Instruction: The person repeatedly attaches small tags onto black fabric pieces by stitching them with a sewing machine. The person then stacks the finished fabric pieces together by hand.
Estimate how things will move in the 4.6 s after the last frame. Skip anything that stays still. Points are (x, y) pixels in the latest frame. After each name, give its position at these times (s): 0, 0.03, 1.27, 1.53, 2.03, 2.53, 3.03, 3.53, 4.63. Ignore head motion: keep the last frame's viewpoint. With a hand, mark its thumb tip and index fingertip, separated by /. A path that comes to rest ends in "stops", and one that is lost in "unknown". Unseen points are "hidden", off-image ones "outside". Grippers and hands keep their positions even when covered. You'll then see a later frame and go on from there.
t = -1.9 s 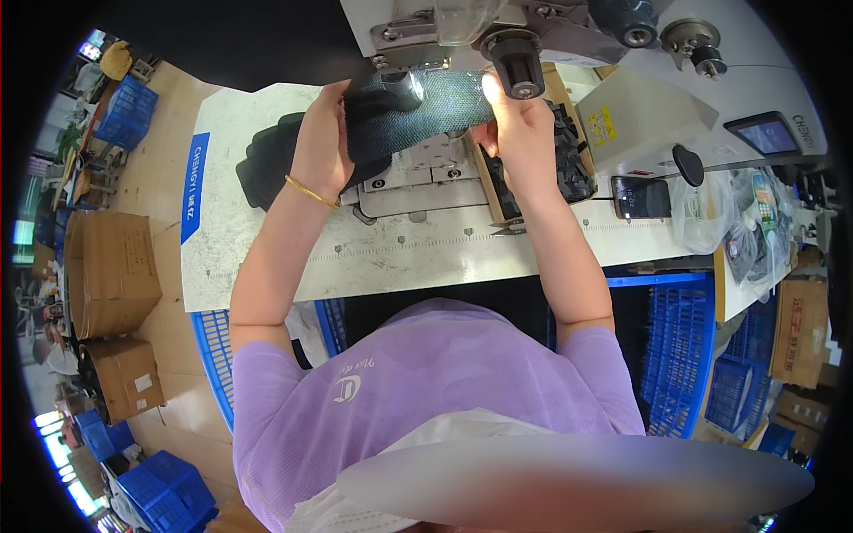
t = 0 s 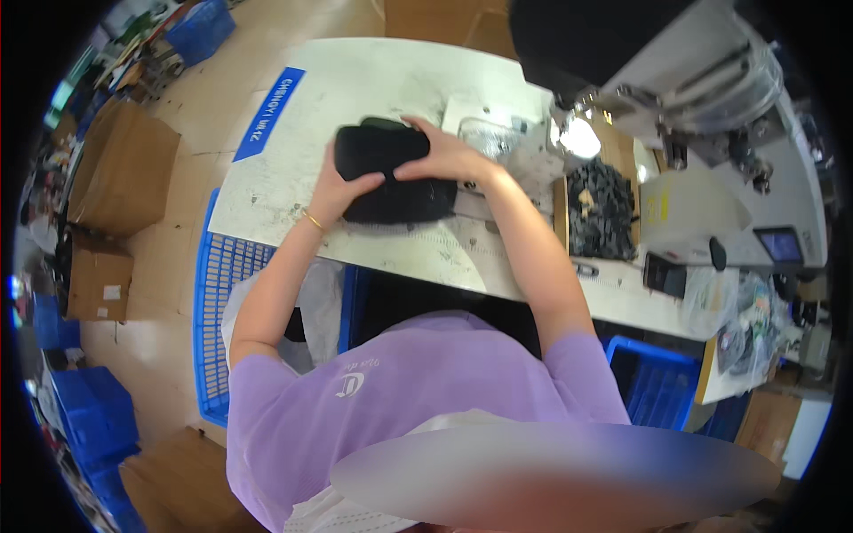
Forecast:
stack of black fabric pieces: (393, 176) (396, 179) (476, 208) (485, 223) (490, 227) (497, 231) (500, 217) (508, 208) (500, 221)
left hand: (379, 178)/(350, 134) (382, 183)/(351, 134) (464, 236)/(439, 142) (470, 244)/(450, 151) (450, 255)/(422, 144) (462, 255)/(447, 152) (459, 242)/(441, 154) (447, 233)/(476, 144) (443, 219)/(459, 159)
right hand: (401, 171)/(411, 115) (405, 182)/(409, 124) (494, 241)/(495, 158) (487, 251)/(481, 171) (479, 262)/(536, 184) (444, 267)/(451, 182) (512, 254)/(546, 191) (491, 260)/(555, 189) (494, 241)/(521, 196)

